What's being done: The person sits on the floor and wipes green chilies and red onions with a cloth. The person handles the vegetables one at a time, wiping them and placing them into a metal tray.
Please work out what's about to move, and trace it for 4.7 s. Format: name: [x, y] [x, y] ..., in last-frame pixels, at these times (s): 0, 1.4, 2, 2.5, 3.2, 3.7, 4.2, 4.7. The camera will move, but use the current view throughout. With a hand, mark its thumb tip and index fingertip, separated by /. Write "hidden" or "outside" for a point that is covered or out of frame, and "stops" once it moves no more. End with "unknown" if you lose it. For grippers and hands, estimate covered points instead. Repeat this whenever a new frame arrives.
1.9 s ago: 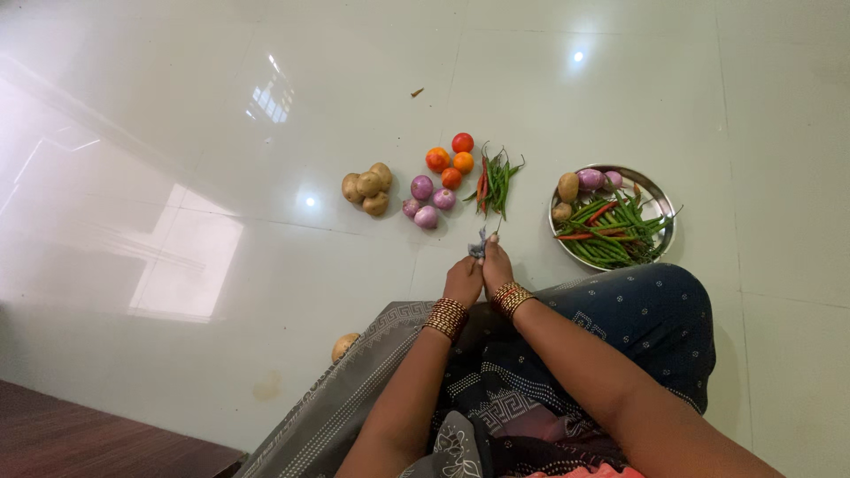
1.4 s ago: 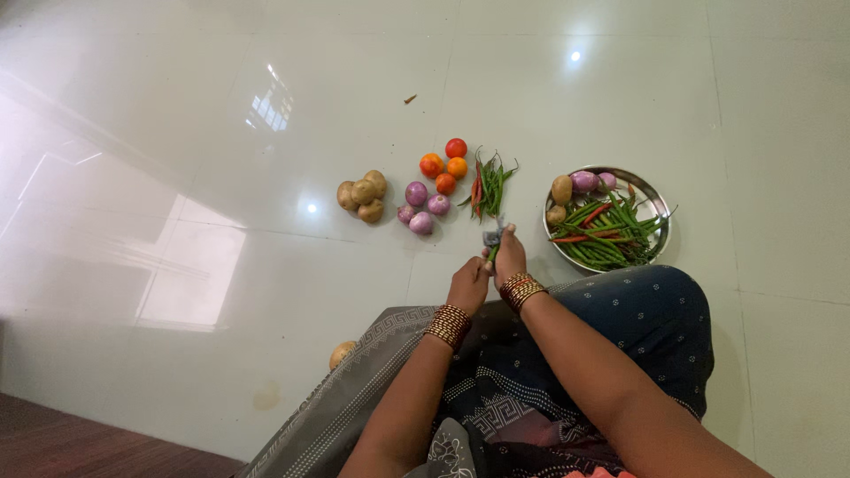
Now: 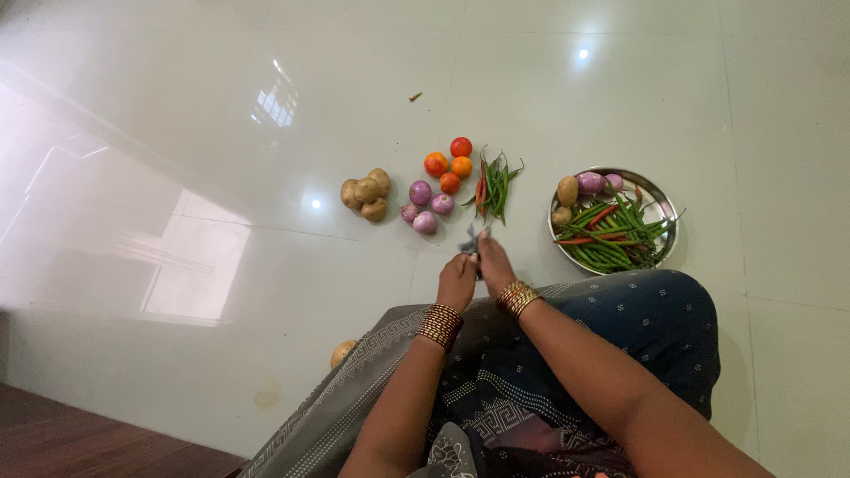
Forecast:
left hand: [474, 257]/[476, 269] [469, 255]/[469, 266] [471, 257]/[473, 269] [484, 264]/[480, 273] [478, 266]/[485, 286] [477, 265]/[482, 284] [472, 266]/[474, 281] [467, 265]/[470, 284]
right hand: [485, 231]/[470, 247] [475, 237]/[468, 253] [483, 235]/[469, 250] [501, 224]/[485, 239] [500, 233]/[481, 246] [500, 230]/[481, 247] [480, 240]/[475, 259] [472, 245]/[466, 264]

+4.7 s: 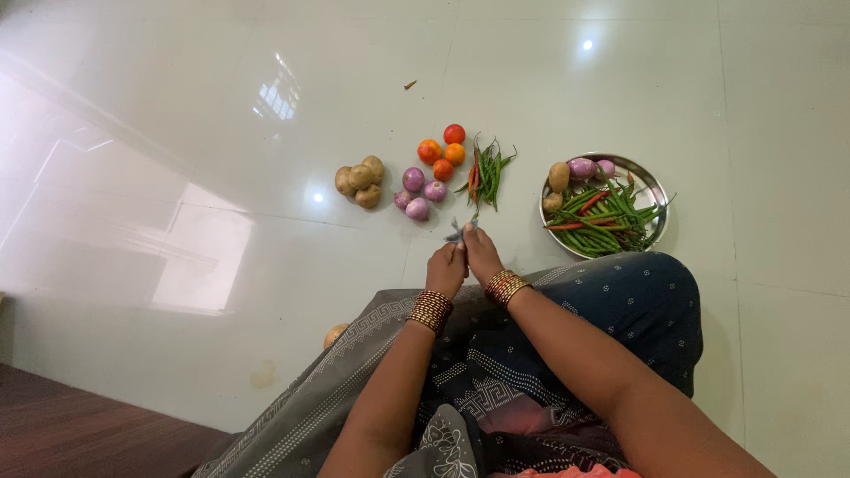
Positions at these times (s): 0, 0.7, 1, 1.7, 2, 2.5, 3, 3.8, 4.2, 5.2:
small blue cloth: [456, 234] [453, 233] [472, 220] [633, 172] [622, 170] [609, 151] [587, 162] [553, 212] [582, 223] [738, 276]
green chili: [473, 223] [471, 220] [471, 229] [467, 193] [486, 161] hidden hidden hidden hidden hidden
large red onion: [582, 169] [582, 169] [582, 169] [582, 169] [582, 169] [582, 169] [580, 163] [524, 200] [552, 189] [718, 206]
left hand: [463, 243]/[466, 261] [462, 241]/[468, 260] [464, 238]/[474, 255] [458, 212]/[461, 216] [484, 173]/[479, 180] [489, 205]/[484, 204] [488, 247]/[491, 252] [488, 253]/[484, 254] [409, 294]/[404, 282] [421, 203]/[417, 216]
right hand: [468, 223]/[462, 243] [465, 225]/[463, 242] [482, 204]/[478, 226] [631, 171]/[640, 180] [620, 178]/[633, 175] [609, 153]/[616, 141] [581, 174]/[589, 150] [535, 209]/[535, 191] [571, 204]/[568, 188] [757, 250]/[746, 227]

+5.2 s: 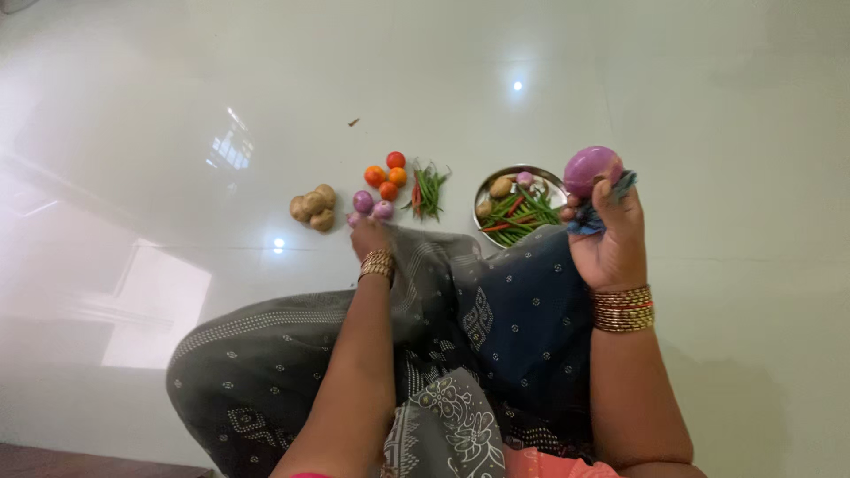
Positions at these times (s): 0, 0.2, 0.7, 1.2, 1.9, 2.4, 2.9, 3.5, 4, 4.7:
small blue cloth: [598, 210] [584, 205] [561, 198] [479, 212] [467, 230] [464, 225] [454, 216] [451, 217] [445, 224] [442, 222]
large red onion: [591, 171] [576, 168] [555, 158] [468, 182] [431, 225] [440, 233] [446, 245] [418, 234] [420, 234] [429, 239]
left hand: [377, 214]/[376, 228] [382, 235]/[382, 244] [475, 319]/[471, 312] [472, 297]/[471, 298] [426, 218]/[431, 221] [435, 229]/[437, 227] [436, 239]/[442, 241] [408, 230]/[415, 231] [411, 230]/[418, 234] [415, 229]/[430, 236]
right hand: [601, 185]/[598, 175] [589, 181]/[584, 170] [560, 169]/[560, 160] [474, 182]/[471, 181] [465, 225]/[464, 216] [471, 219]/[464, 210] [457, 217]/[451, 207] [441, 225]/[447, 208] [440, 226]/[451, 217] [438, 228]/[436, 207]

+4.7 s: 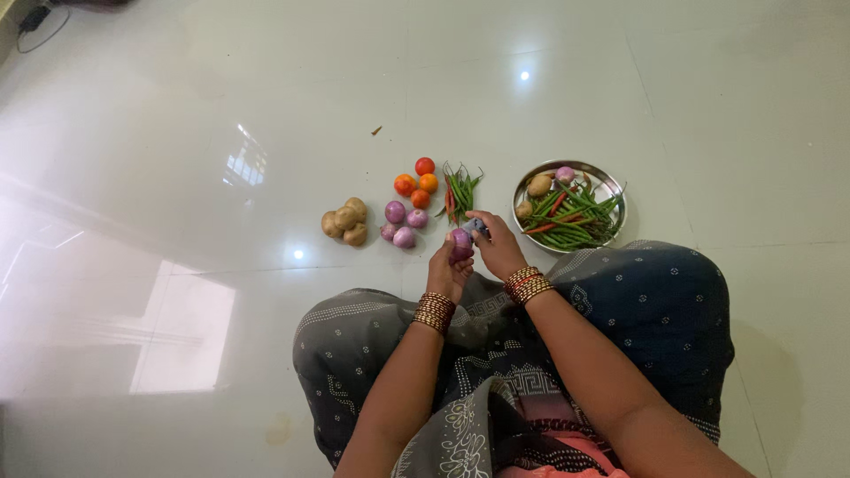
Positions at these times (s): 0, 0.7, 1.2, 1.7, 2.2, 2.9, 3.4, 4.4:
small blue cloth: [477, 227] [462, 240] [469, 232] [487, 225] [515, 217] [505, 207] [525, 213] [467, 242]
large red onion: [460, 244] [449, 240] [452, 239] [467, 246] [491, 226] [475, 217] [497, 221] [458, 250]
left hand: [447, 235]/[462, 241] [436, 235]/[449, 238] [439, 238]/[450, 234] [454, 241]/[465, 238] [477, 268]/[475, 257] [487, 332]/[485, 330] [513, 302]/[511, 290] [448, 240]/[456, 239]
right hand: [473, 234]/[470, 213] [464, 245]/[460, 230] [465, 237]/[469, 223] [478, 228]/[484, 219] [497, 214]/[510, 207] [492, 203]/[497, 198] [508, 206]/[522, 204] [466, 246]/[462, 234]

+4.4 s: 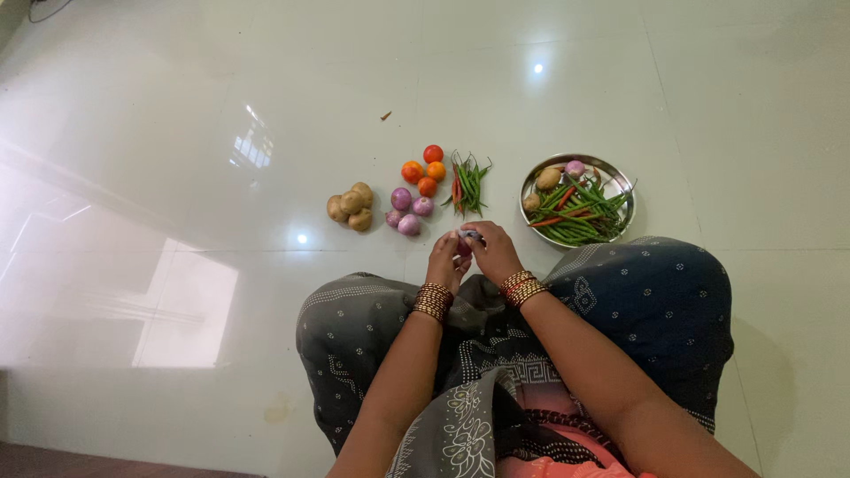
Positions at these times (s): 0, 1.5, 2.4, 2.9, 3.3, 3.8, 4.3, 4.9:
small blue cloth: [470, 236] [480, 231] [489, 227] [487, 226] [473, 235] [484, 230] stops
left hand: [451, 233]/[459, 232] [469, 245]/[467, 231] [479, 246]/[473, 233] [479, 247]/[475, 235] [465, 239]/[450, 223] [476, 244]/[468, 232] stops
right hand: [470, 240]/[466, 228] [483, 235]/[475, 225] [485, 229]/[484, 221] [484, 229]/[483, 221] [473, 239]/[469, 229] [481, 232]/[479, 222] stops

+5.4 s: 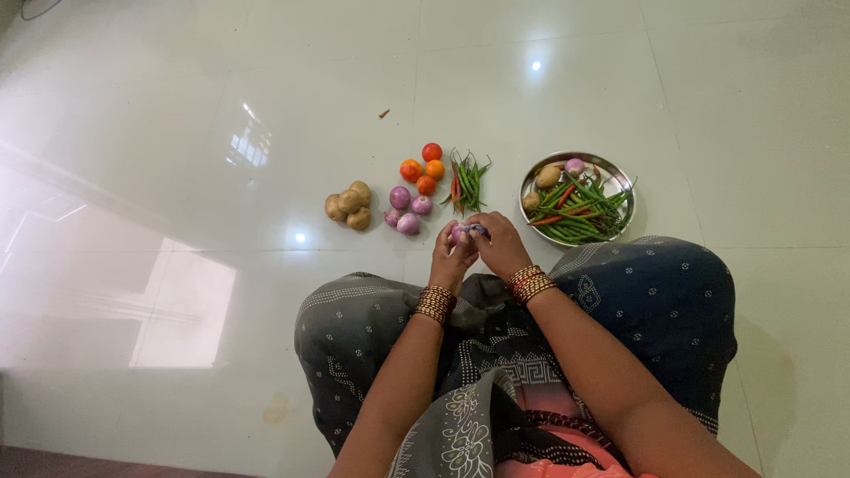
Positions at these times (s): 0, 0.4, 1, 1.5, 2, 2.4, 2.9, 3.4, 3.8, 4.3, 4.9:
small blue cloth: [475, 230] [492, 224] [491, 227] [478, 233] [475, 236] [492, 225] [487, 235] [474, 241] [503, 222] [479, 231] [467, 244]
large red onion: [460, 235] [479, 242] [478, 242] [458, 237] [452, 234] [475, 239] [459, 240] [450, 242] [480, 242] [463, 239] [453, 241]
left hand: [463, 235]/[455, 224] [483, 248]/[473, 228] [482, 247]/[473, 230] [466, 240]/[455, 227] [462, 238]/[446, 224] [483, 248]/[471, 228] [449, 241]/[454, 232] [436, 238]/[448, 236] [464, 234]/[480, 235] [444, 229]/[465, 231] [438, 232]/[457, 237]
right hand: [474, 234]/[470, 223] [487, 225]/[486, 218] [488, 229]/[486, 221] [474, 235]/[474, 227] [469, 240]/[473, 230] [482, 227]/[487, 220] [476, 238]/[481, 230] [467, 244]/[470, 233] [493, 222]/[495, 216] [469, 235]/[472, 223] [461, 250]/[461, 237]

